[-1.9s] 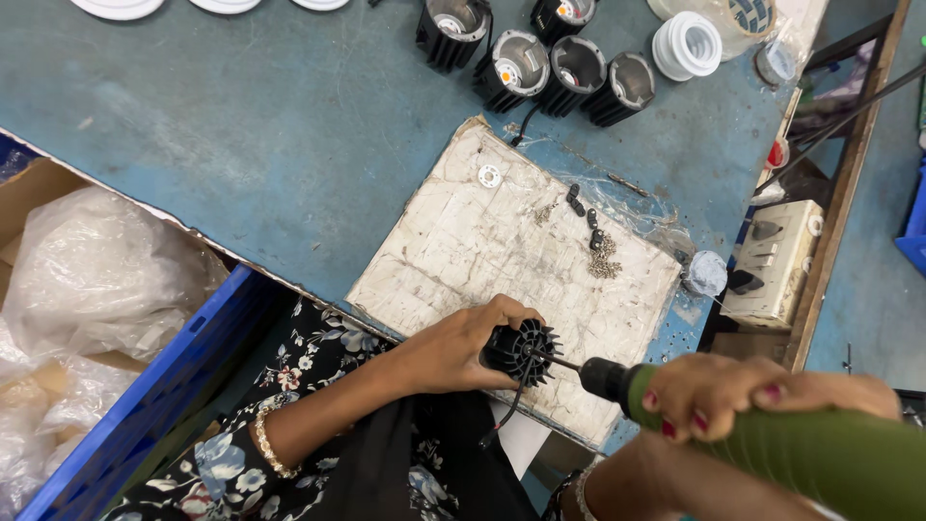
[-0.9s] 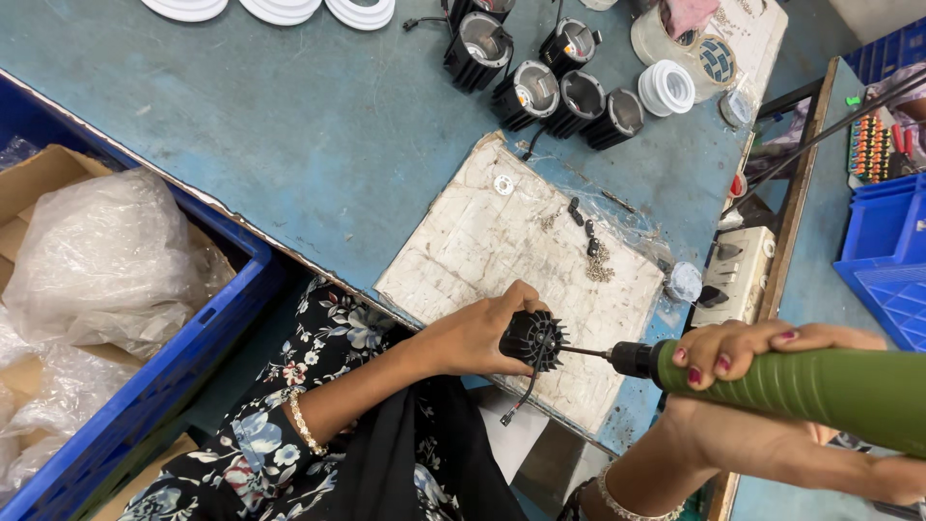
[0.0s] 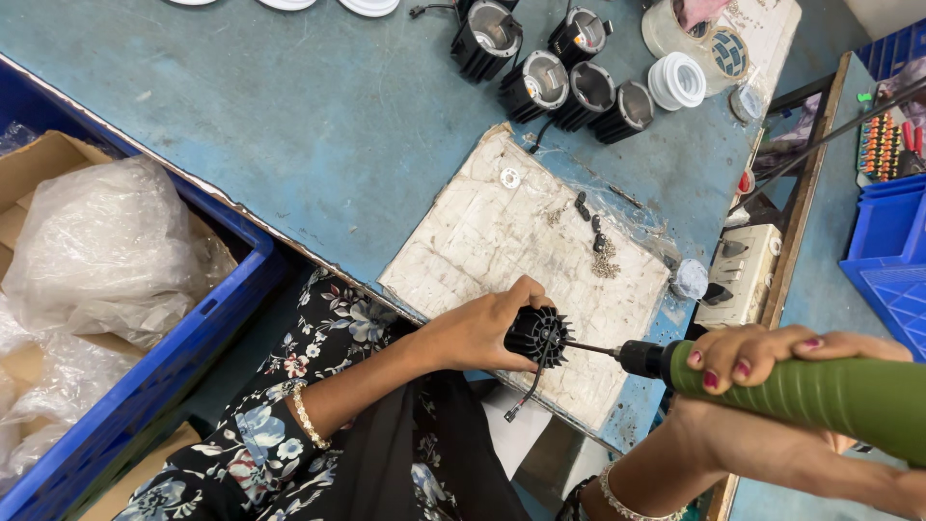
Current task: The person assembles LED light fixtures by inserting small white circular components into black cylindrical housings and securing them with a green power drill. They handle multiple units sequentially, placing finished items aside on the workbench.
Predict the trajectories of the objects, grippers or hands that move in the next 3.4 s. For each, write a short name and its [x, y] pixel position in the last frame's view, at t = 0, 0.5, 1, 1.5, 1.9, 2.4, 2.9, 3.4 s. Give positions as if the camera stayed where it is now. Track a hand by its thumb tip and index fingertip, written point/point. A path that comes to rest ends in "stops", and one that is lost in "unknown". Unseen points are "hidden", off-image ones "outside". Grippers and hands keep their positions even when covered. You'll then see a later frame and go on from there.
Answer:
green electric screwdriver: [822, 395] [815, 393] [803, 384] [824, 384] [818, 377] [815, 371] [794, 356] [901, 390]
left hand: [535, 372]/[537, 300] [534, 372]/[535, 299] [533, 374]/[534, 300] [534, 374]/[534, 301] [535, 373]/[536, 300] [538, 372]/[539, 299] [536, 368]/[539, 298] [539, 373]/[569, 309]
right hand: outside/[788, 363] [887, 496]/[786, 367] [757, 328]/[804, 329] [794, 345]/[811, 350] [786, 331]/[804, 338] [768, 333]/[793, 326] [740, 309]/[769, 313] outside

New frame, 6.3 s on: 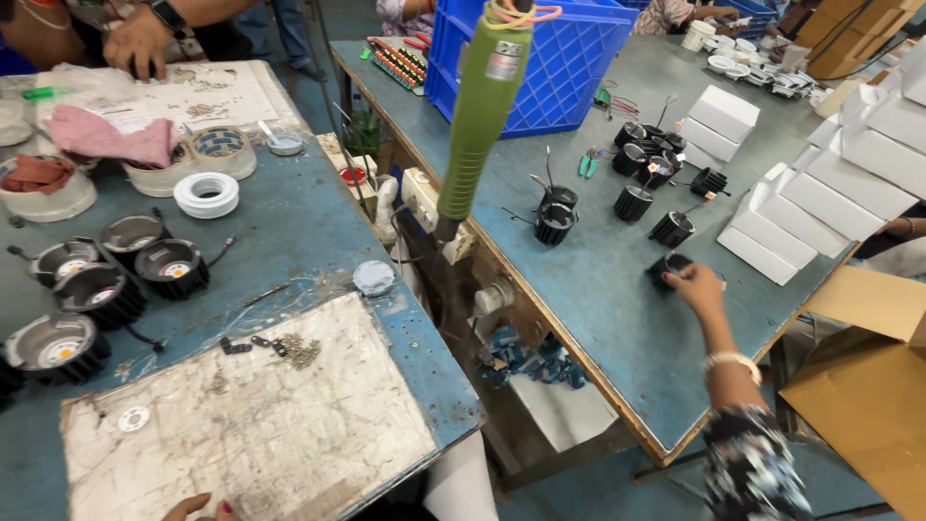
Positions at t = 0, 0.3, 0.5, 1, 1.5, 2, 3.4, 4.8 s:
black finned light housing: [668, 274] [600, 360] outside outside outside outside outside outside
right hand: [651, 268]/[674, 271] [629, 380]/[632, 372] outside/[495, 504] outside [386, 510]/[376, 485] outside [317, 485]/[318, 481] [334, 491]/[322, 479]

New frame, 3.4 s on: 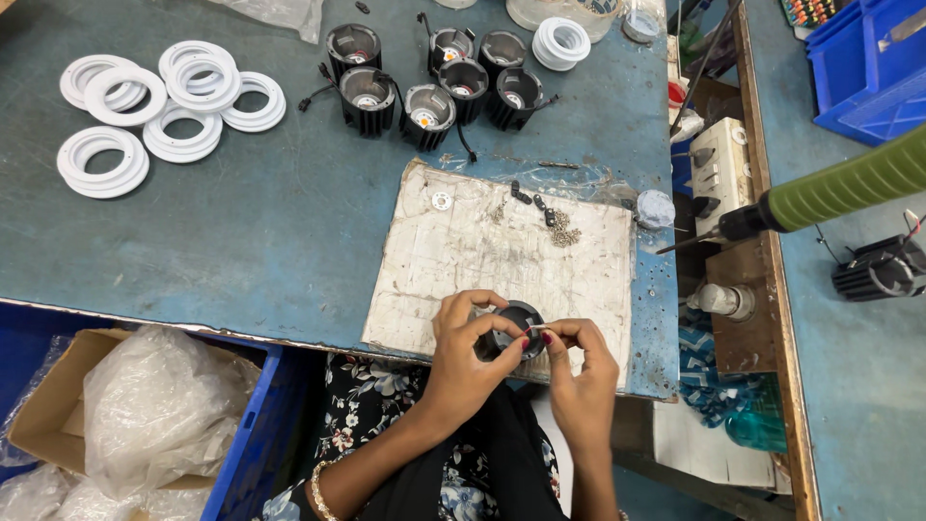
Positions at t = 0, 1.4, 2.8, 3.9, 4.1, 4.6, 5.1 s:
small white round LED holder: [441, 201] [441, 201] [441, 201] [435, 204] [421, 242] [530, 370] [542, 368]
left hand: [522, 347]/[515, 338] [520, 347]/[517, 340] [512, 344]/[515, 343] [447, 208]/[441, 198] [434, 240]/[438, 237] [526, 386]/[525, 369] [506, 361]/[511, 344]
right hand: [545, 335]/[544, 332] [544, 349]/[540, 332] [551, 343]/[543, 327] [505, 369]/[532, 305] [553, 372]/[580, 327] [522, 398]/[544, 364] [558, 378]/[562, 355]

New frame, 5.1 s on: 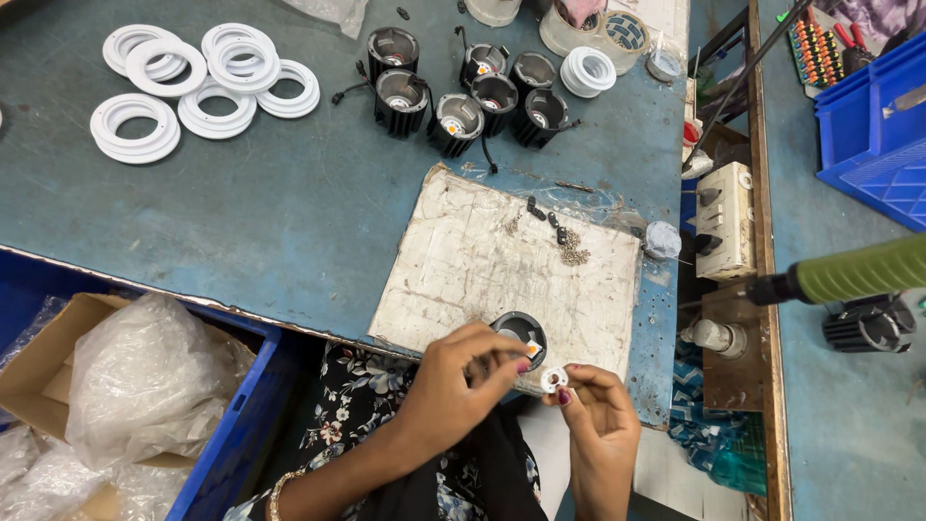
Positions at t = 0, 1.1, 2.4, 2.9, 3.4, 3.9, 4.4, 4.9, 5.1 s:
small white round LED holder: [554, 381] [537, 358] [525, 360] [530, 359] stops
left hand: [521, 370]/[526, 354] [514, 360]/[520, 352] [516, 363]/[514, 354] [514, 363]/[512, 351] [525, 358]/[515, 347] stops
right hand: [563, 393]/[570, 371] [531, 376]/[541, 340] [541, 372]/[536, 346] [545, 369]/[539, 354] stops

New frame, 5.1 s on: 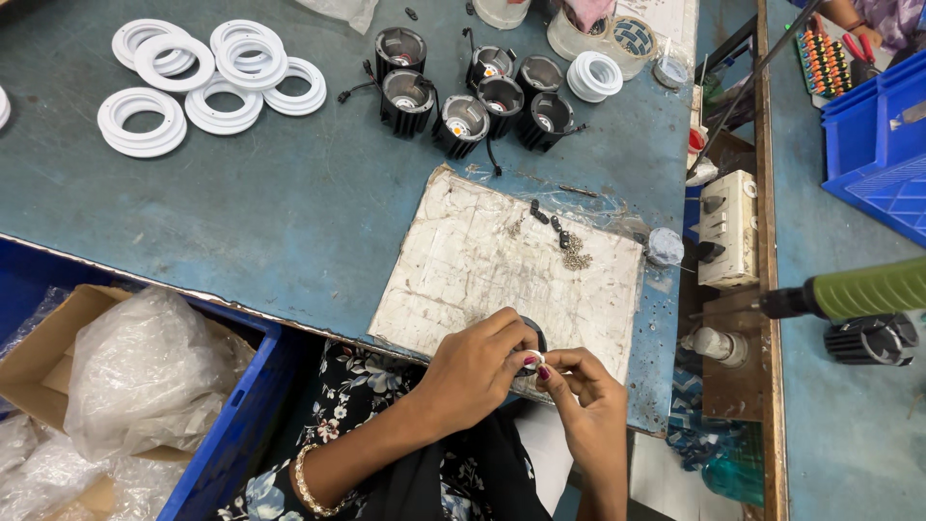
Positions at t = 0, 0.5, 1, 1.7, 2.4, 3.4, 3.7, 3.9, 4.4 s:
left hand: [528, 358]/[529, 349] [524, 363]/[530, 341] [516, 358]/[518, 322] [520, 365]/[523, 327] [517, 365]/[521, 356] stops
right hand: [543, 371]/[543, 360] [547, 363]/[543, 356] [543, 373]/[547, 365] [540, 372]/[537, 355] [541, 369]/[539, 354] [690, 276]/[699, 268] [711, 266]/[711, 259] [703, 258]/[701, 252] [696, 253]/[691, 252]

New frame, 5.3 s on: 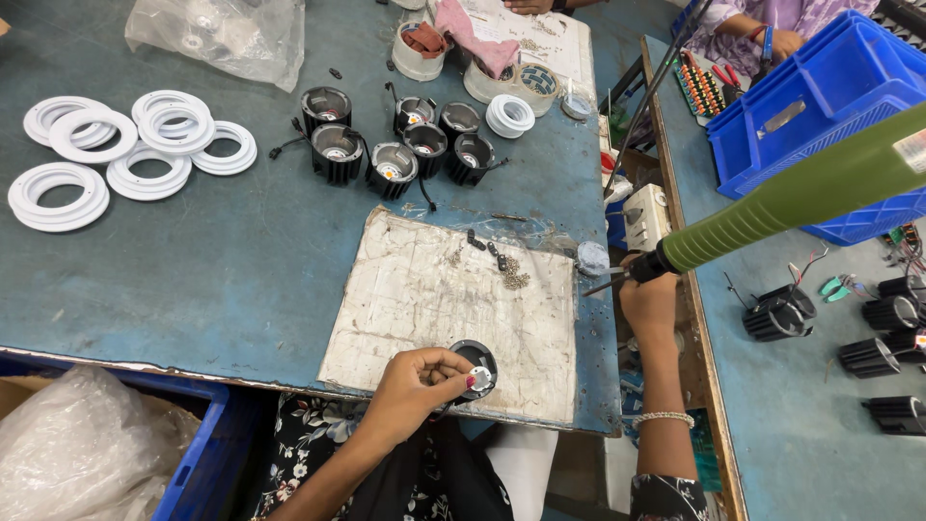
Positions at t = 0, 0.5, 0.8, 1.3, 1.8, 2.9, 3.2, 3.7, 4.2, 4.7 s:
thin paste applicator stick: [611, 271] [608, 275] [606, 277] [617, 266] [610, 273] [609, 270] [605, 273] [606, 276] [609, 276] [607, 303]
right hand: [632, 272]/[626, 262] [626, 276]/[620, 271] [621, 281]/[616, 277] [637, 266]/[633, 264] [628, 272]/[622, 268] [628, 265]/[622, 263] [621, 269]/[614, 265] [618, 279]/[610, 273] [623, 274]/[620, 272] [630, 310]/[625, 304]

